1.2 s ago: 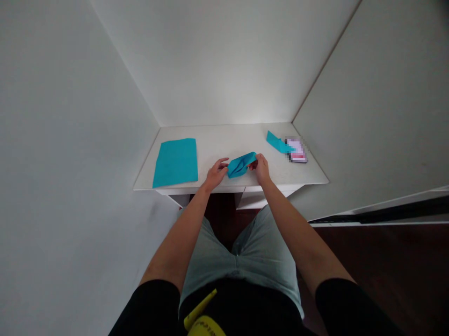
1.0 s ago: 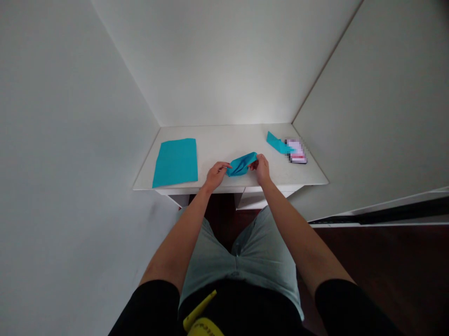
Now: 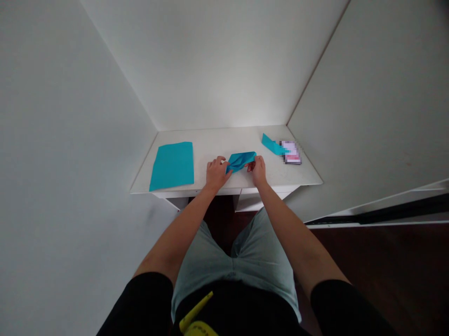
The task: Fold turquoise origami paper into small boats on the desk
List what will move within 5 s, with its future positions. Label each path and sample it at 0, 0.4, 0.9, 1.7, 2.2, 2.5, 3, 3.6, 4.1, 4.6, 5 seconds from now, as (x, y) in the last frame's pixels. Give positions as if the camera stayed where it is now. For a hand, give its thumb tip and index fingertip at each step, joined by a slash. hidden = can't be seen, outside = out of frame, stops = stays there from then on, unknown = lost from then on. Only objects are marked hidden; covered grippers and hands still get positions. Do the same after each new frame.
turquoise origami paper: (241, 161) (241, 158) (239, 163) (237, 170) (236, 168) (238, 179) (240, 178) (236, 178) (236, 178) (234, 175) (231, 172)
left hand: (231, 170)/(230, 166) (227, 164)/(227, 166) (230, 172)/(229, 174) (236, 192)/(236, 190) (232, 170)/(230, 157) (230, 162)/(232, 158) (229, 164)/(232, 159) (232, 166)/(231, 162) (233, 167)/(231, 163) (223, 152)/(224, 154) (210, 154)/(212, 156)
right hand: (258, 153)/(253, 161) (258, 153)/(254, 161) (252, 154)/(251, 162) (249, 157)/(251, 160) (239, 164)/(240, 162) (239, 164)/(238, 164) (238, 164)/(239, 165) (236, 166)/(236, 166) (236, 166)/(236, 167) (239, 162)/(240, 165) (244, 158)/(245, 161)

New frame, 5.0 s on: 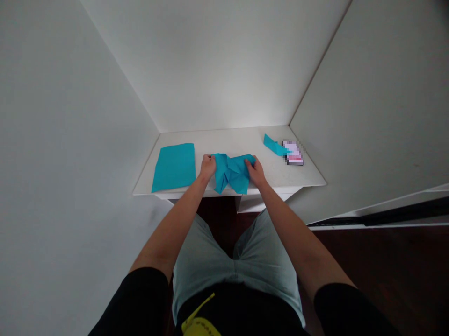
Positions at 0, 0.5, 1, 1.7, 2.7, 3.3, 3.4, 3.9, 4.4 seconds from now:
turquoise origami paper: (232, 173) (233, 173) (240, 170) (244, 167) (239, 163) (237, 166) (238, 168) (242, 172) (238, 175)
left hand: (212, 155)/(213, 157) (215, 152)/(216, 154) (229, 157)/(223, 150) (235, 164)/(234, 162) (224, 159)/(229, 166) (212, 167)/(211, 169) (209, 168)/(208, 169) (240, 177)/(236, 164) (236, 176)/(230, 161)
right hand: (245, 159)/(246, 162) (246, 158)/(246, 160) (251, 157)/(248, 157) (251, 157)/(248, 157) (245, 162)/(241, 160) (252, 160)/(252, 159) (254, 162)/(256, 161) (249, 161)/(254, 148) (245, 167)/(245, 157)

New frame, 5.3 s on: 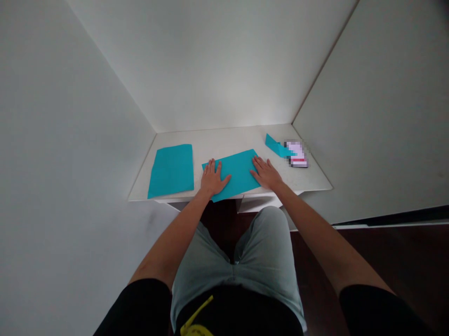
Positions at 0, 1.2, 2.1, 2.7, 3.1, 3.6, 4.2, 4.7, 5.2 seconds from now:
turquoise origami paper: (236, 174) (235, 176) (169, 169) (169, 173) stops
turquoise origami paper: (279, 148) (279, 148) (279, 148) (279, 148) (276, 147) (237, 175) (231, 183) stops
left hand: (228, 175)/(218, 162) (216, 199)/(222, 189) (164, 183)/(161, 183) (213, 185)/(212, 178) (225, 179)/(219, 168) (218, 172)/(216, 164) (223, 179)/(224, 172) (224, 179)/(226, 176) (228, 181)/(226, 177)
right hand: (251, 171)/(251, 159) (258, 165)/(259, 155) (272, 162)/(269, 160) (263, 165)/(264, 160) (278, 149)/(282, 147) (246, 175)/(243, 176) (236, 178)/(236, 176) (235, 170)/(235, 172) (231, 166)/(234, 171)

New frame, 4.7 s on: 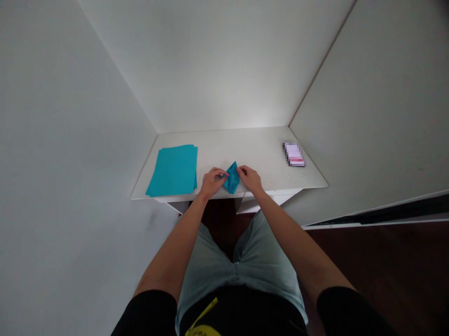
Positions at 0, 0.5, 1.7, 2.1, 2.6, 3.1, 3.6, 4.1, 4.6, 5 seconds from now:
turquoise origami paper: (232, 178) (232, 179) (235, 168) (236, 166) (236, 166) (237, 167) (238, 169) (239, 168) stops
left hand: (226, 177)/(228, 175) (230, 179)/(228, 175) (232, 188)/(227, 182) (222, 176)/(223, 175) (217, 172)/(219, 173) (229, 176)/(225, 171) (228, 168)/(230, 161) (237, 179)/(231, 176) (230, 175)/(231, 172) (229, 179)/(233, 177)
right hand: (236, 169)/(236, 172) (232, 166)/(235, 170) (249, 159)/(247, 164) (252, 159)/(249, 163) (251, 159)/(248, 165) (252, 159)/(248, 167) (251, 159)/(248, 168) (253, 158)/(249, 168) (256, 158)/(250, 166) (256, 158)/(252, 166)

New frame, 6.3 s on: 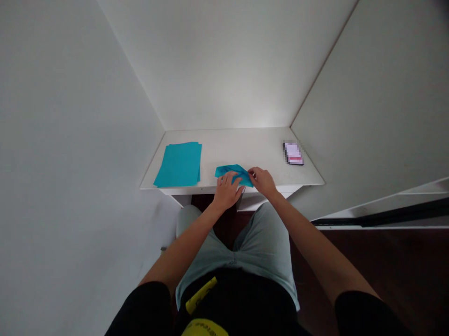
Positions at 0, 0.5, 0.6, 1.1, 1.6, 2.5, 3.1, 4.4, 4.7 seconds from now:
turquoise origami paper: (236, 173) (234, 164) (234, 166) (237, 166) (232, 162) (231, 162) (226, 163) (227, 162) (224, 165)
left hand: (241, 186)/(239, 178) (228, 168)/(226, 163) (226, 168)/(229, 165) (231, 171)/(230, 174) (227, 169)/(227, 171) (221, 166)/(223, 167) (217, 163)/(220, 162) (223, 170)/(221, 165) (217, 169)/(216, 163)
right hand: (249, 175)/(247, 174) (246, 174)/(243, 172) (243, 176)/(243, 172) (240, 175)/(241, 171) (242, 170)/(244, 171) (261, 165)/(261, 167) (233, 165)/(230, 162) (238, 155)/(233, 145) (239, 157)/(239, 152)

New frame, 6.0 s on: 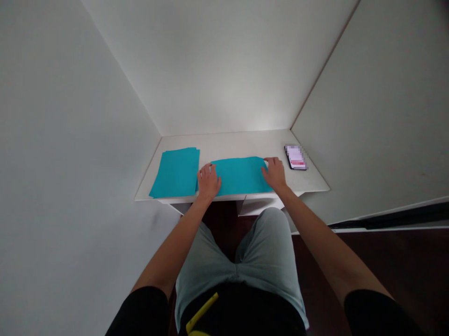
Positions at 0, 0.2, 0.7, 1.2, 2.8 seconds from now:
left hand: (222, 177)/(219, 166) (238, 177)/(240, 166) (236, 176)/(229, 163) (237, 178)/(227, 163) (232, 180)/(226, 168)
right hand: (261, 168)/(261, 160) (242, 172)/(237, 165) (248, 170)/(252, 158) (237, 172)/(240, 162) unknown

